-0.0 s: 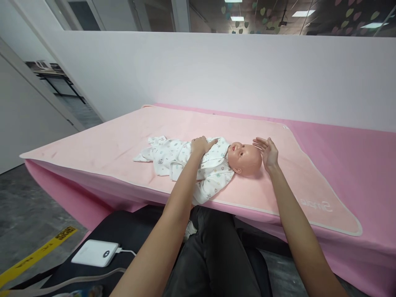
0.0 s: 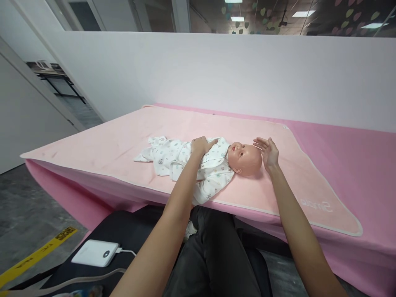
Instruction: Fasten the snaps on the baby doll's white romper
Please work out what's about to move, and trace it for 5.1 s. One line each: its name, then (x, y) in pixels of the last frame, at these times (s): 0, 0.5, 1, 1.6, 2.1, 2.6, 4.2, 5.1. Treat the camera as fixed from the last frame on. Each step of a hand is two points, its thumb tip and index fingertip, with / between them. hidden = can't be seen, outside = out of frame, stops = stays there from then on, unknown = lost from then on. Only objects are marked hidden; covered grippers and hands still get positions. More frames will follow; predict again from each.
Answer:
left hand: (218, 141)/(205, 142) (218, 141)/(205, 142) (218, 140)/(205, 142) (217, 140)/(205, 142) (217, 140)/(205, 142) (217, 141)/(205, 142) (222, 151)/(221, 152) (209, 141)/(209, 144)
right hand: (270, 137)/(257, 139) (252, 143)/(246, 146) (269, 140)/(259, 142) (253, 142)/(248, 148) (262, 140)/(257, 139) (253, 142)/(246, 147) unknown

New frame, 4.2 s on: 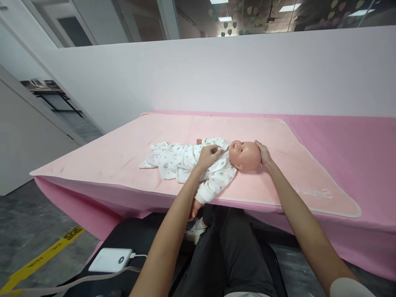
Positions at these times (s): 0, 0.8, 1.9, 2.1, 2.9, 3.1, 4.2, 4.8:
white patterned baby romper: (192, 163) (183, 162) (186, 160) stops
left hand: (223, 150)/(222, 151) (209, 142)/(210, 145) (210, 142)/(211, 143) (208, 142)/(211, 143) (218, 152)/(221, 151) (220, 153)/(223, 153) (217, 150)/(215, 152) (218, 159)/(219, 151)

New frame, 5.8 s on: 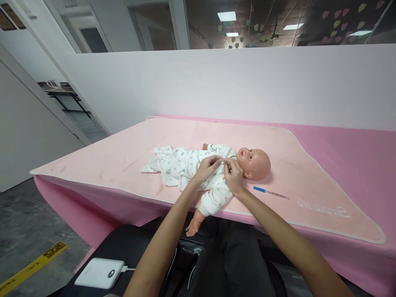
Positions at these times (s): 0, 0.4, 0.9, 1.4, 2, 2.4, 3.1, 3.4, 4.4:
left hand: (222, 161)/(225, 162) (220, 161)/(221, 165) (219, 162)/(220, 158) (219, 162)/(220, 159) (219, 162)/(220, 160) (220, 165)/(221, 158) (206, 173)/(207, 170) (202, 176)/(204, 175) (215, 169)/(216, 165)
right hand: (227, 164)/(221, 162) (226, 164)/(222, 163) (223, 165)/(219, 161) (223, 165)/(222, 163) (225, 163)/(221, 163) (225, 165)/(219, 160) (212, 169)/(209, 171) (214, 170)/(212, 173) (220, 166)/(216, 167)

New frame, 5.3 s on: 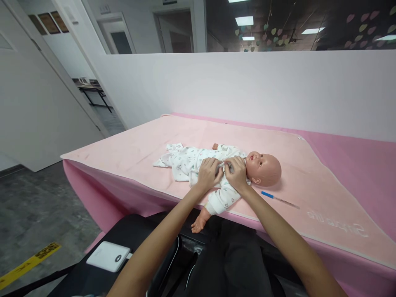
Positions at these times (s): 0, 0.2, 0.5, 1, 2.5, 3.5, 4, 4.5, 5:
left hand: (220, 168)/(222, 166) (218, 166)/(221, 165) (217, 167)/(219, 167) (222, 165)/(222, 163) (208, 169)/(210, 162) (208, 170)/(209, 167) (208, 170)/(208, 169) stops
right hand: (227, 164)/(223, 165) (227, 163)/(224, 165) (227, 163)/(224, 164) (228, 163)/(224, 164) (215, 164)/(214, 166) (210, 166)/(211, 168) stops

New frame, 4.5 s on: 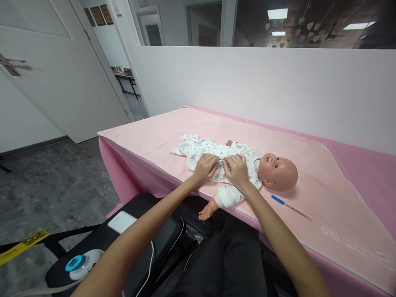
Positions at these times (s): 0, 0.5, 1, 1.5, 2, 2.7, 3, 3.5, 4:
left hand: (219, 164)/(221, 163) (220, 165)/(220, 165) (219, 165)/(221, 164) (218, 163)/(221, 164) (209, 156)/(206, 159) (223, 165)/(222, 163) (222, 164)/(220, 162) (211, 159)/(214, 157) (211, 158)/(215, 158)
right hand: (224, 162)/(222, 163) (224, 162)/(223, 164) (224, 161)/(222, 163) (224, 161)/(222, 162) (227, 161)/(225, 163) (227, 161)/(227, 163) (231, 160)/(230, 161) (259, 183)/(258, 177) (305, 210)/(300, 210)

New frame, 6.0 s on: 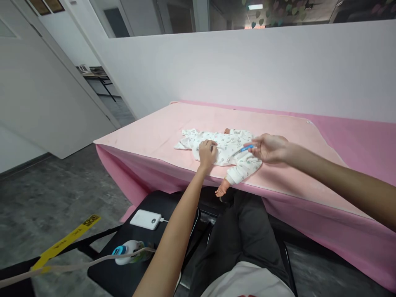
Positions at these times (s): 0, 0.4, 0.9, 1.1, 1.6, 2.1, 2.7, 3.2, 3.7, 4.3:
thin thermometer with blue end: (257, 145) (301, 101) (296, 113) (294, 117) (291, 125) (273, 137) (253, 151) (275, 167) (285, 173) (280, 174)
left hand: (212, 148)/(216, 148) (212, 147)/(216, 148) (212, 147)/(216, 147) (212, 147)/(216, 148) (213, 147)/(216, 148) (213, 147)/(216, 148) (213, 147)/(216, 148) (212, 147)/(216, 148) (249, 148)/(252, 147) (248, 147)/(252, 146)
right hand: (262, 125)/(254, 136) (290, 101)/(277, 108) unknown

